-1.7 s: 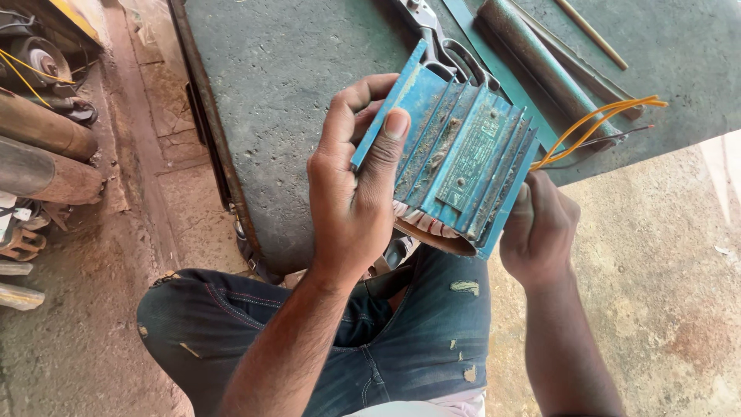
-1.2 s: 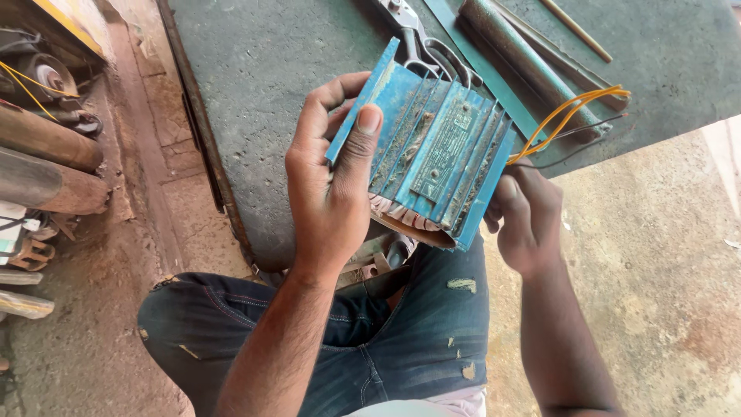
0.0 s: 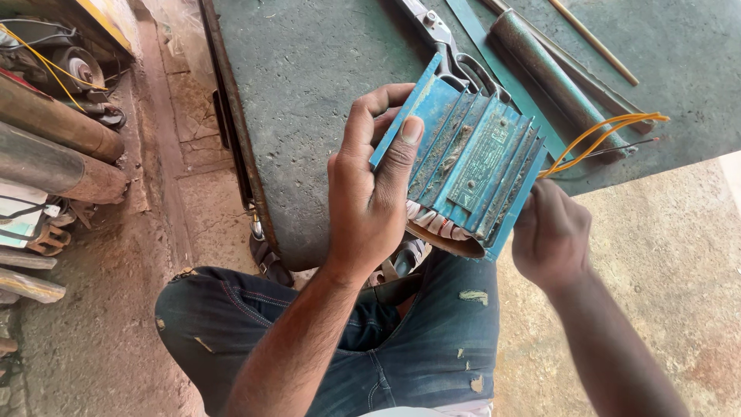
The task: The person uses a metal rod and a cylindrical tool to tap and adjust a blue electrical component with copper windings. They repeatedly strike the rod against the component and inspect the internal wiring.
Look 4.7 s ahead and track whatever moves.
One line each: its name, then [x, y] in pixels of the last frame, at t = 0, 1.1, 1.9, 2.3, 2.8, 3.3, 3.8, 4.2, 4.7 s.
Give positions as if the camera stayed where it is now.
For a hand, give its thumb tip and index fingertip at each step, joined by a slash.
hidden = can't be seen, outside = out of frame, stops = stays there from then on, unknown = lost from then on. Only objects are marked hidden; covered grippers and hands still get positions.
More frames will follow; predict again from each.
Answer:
blue finned motor stator with windings: [463, 164] [455, 164] [454, 166] [458, 166] [455, 167] [454, 168] [451, 166] [448, 167] [458, 167]
right hand: [521, 187]/[518, 203] [515, 194]/[510, 211] [518, 193]/[517, 216] [515, 199]/[524, 206] [509, 204]/[510, 219] [511, 197]/[516, 209] [506, 198]/[514, 199] [513, 199]/[507, 204] [518, 195]/[521, 194]

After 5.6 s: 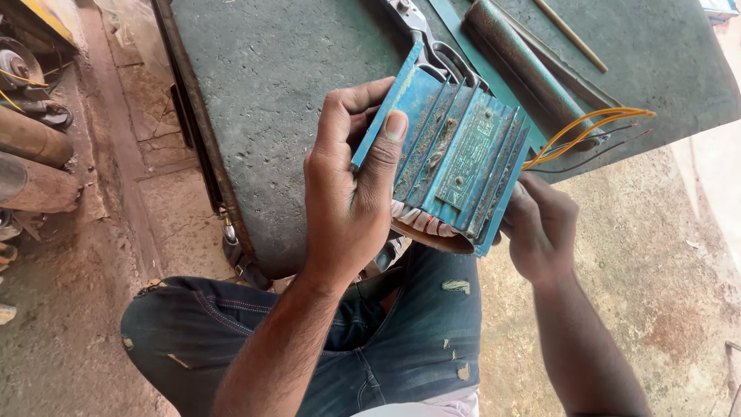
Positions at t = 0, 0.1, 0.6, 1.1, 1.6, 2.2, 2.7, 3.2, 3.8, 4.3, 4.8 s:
right hand: [515, 186]/[487, 186] [514, 186]/[494, 185] [525, 179]/[499, 191] [521, 182]/[496, 191] [521, 185]/[508, 187] [510, 186]/[512, 177] [508, 186]/[513, 177] [508, 194]/[498, 192] [476, 229]/[478, 225] [482, 228]/[474, 226] [482, 229]/[477, 227]

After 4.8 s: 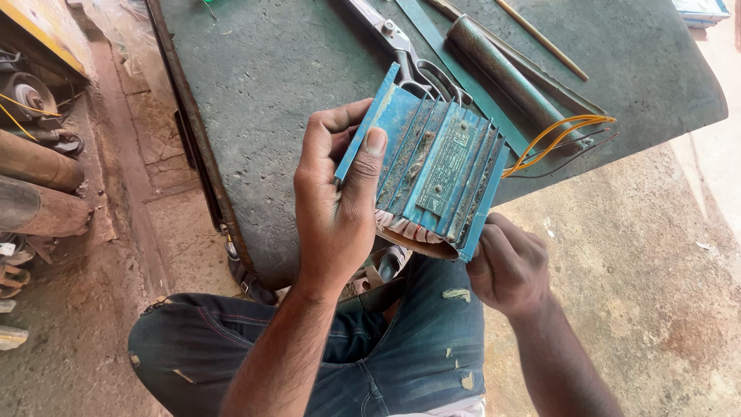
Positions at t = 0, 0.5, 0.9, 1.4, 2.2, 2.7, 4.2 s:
blue finned motor stator with windings: [426, 168] [431, 171] [434, 175] [445, 177] [447, 179] [444, 181] [451, 173]
left hand: [374, 139]/[374, 114] [381, 139]/[380, 116] [383, 143]/[381, 116] [383, 144]/[385, 120] [391, 145]/[390, 123] [390, 145]/[388, 121] [386, 140]/[385, 118]
right hand: [474, 237]/[469, 235] [484, 236]/[478, 232] [479, 240]/[473, 226] [499, 194]/[502, 193] [507, 199]/[498, 202] [512, 198]/[496, 200] [493, 200]/[499, 194]

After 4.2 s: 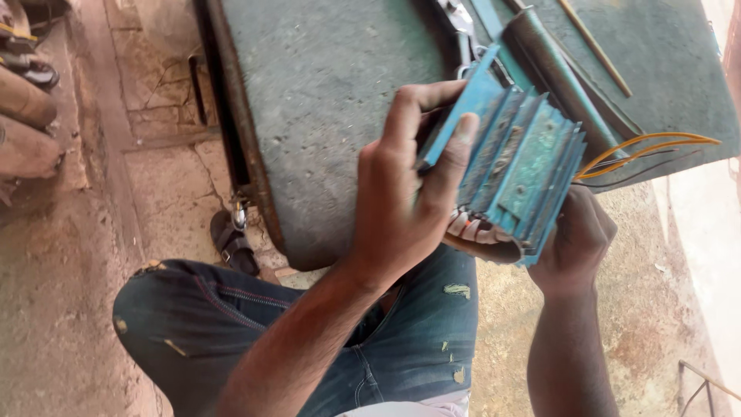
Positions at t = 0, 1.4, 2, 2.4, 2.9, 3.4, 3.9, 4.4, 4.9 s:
blue finned motor stator with windings: [507, 169] [511, 173] [493, 175] [500, 172] [503, 176] [506, 178] [506, 173] [501, 177] [500, 178]
left hand: [464, 123]/[461, 99] [486, 137]/[467, 125] [474, 144]/[461, 127] [460, 139]/[454, 119] [459, 133]/[456, 113] [474, 135]/[470, 112] [488, 136]/[477, 116] stops
right hand: [536, 203]/[538, 197] [530, 260]/[539, 241] [505, 249]/[507, 245] [504, 246]/[509, 227] [517, 252]/[511, 228] [520, 249]/[514, 240] [524, 240]/[514, 236] [517, 247]/[512, 244] [547, 203]/[549, 201]

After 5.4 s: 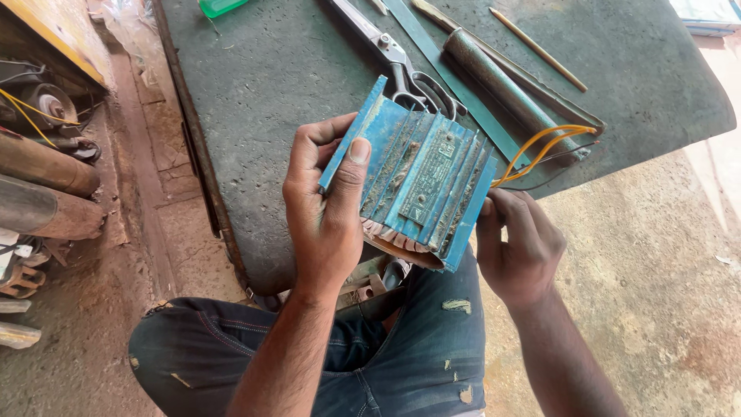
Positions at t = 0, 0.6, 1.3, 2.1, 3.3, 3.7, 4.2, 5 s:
blue finned motor stator with windings: [413, 178] [420, 183] [376, 194] [404, 247] [301, 201] [313, 199] [327, 164] [342, 201]
left hand: [357, 148]/[360, 127] [363, 147]/[367, 130] [378, 168]/[375, 133] [432, 309]/[455, 286] [211, 168]/[196, 163] [243, 184]/[221, 165] [355, 208]/[342, 213] [282, 193]/[272, 134]
right hand: [481, 198]/[485, 194] [486, 196]/[485, 198] [419, 277]/[412, 229] [491, 294]/[492, 265] [370, 387]/[373, 380] [406, 371]/[404, 363] [437, 349]/[449, 291] [399, 359]/[437, 205]

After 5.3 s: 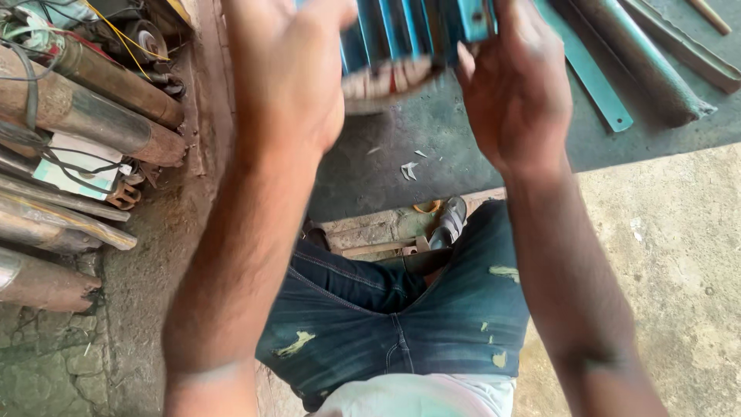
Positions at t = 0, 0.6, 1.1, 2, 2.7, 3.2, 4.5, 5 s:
blue finned motor stator with windings: [399, 35] [436, 51] [434, 68] [407, 69] [404, 52] stops
thick metal cylinder: [639, 56] [639, 56] [639, 56] [639, 56] [633, 22] [599, 17] [528, 320] [556, 278]
flat steel ruler: [585, 64] [585, 64] [585, 64] [585, 64] [585, 64] outside [523, 212] [445, 269]
left hand: outside [391, 32]/[397, 5] [386, 75]/[384, 32] [362, 102]/[305, 15] [340, 141]/[284, 69] [384, 242]/[367, 216] [483, 283]/[487, 275] [432, 301]/[432, 306]
right hand: [552, 30]/outside [519, 50]/outside [502, 144]/[555, 36] [509, 177]/[571, 44] [628, 31]/outside [596, 54]/[642, 47] [462, 343]/[457, 339] [485, 306]/[491, 279]

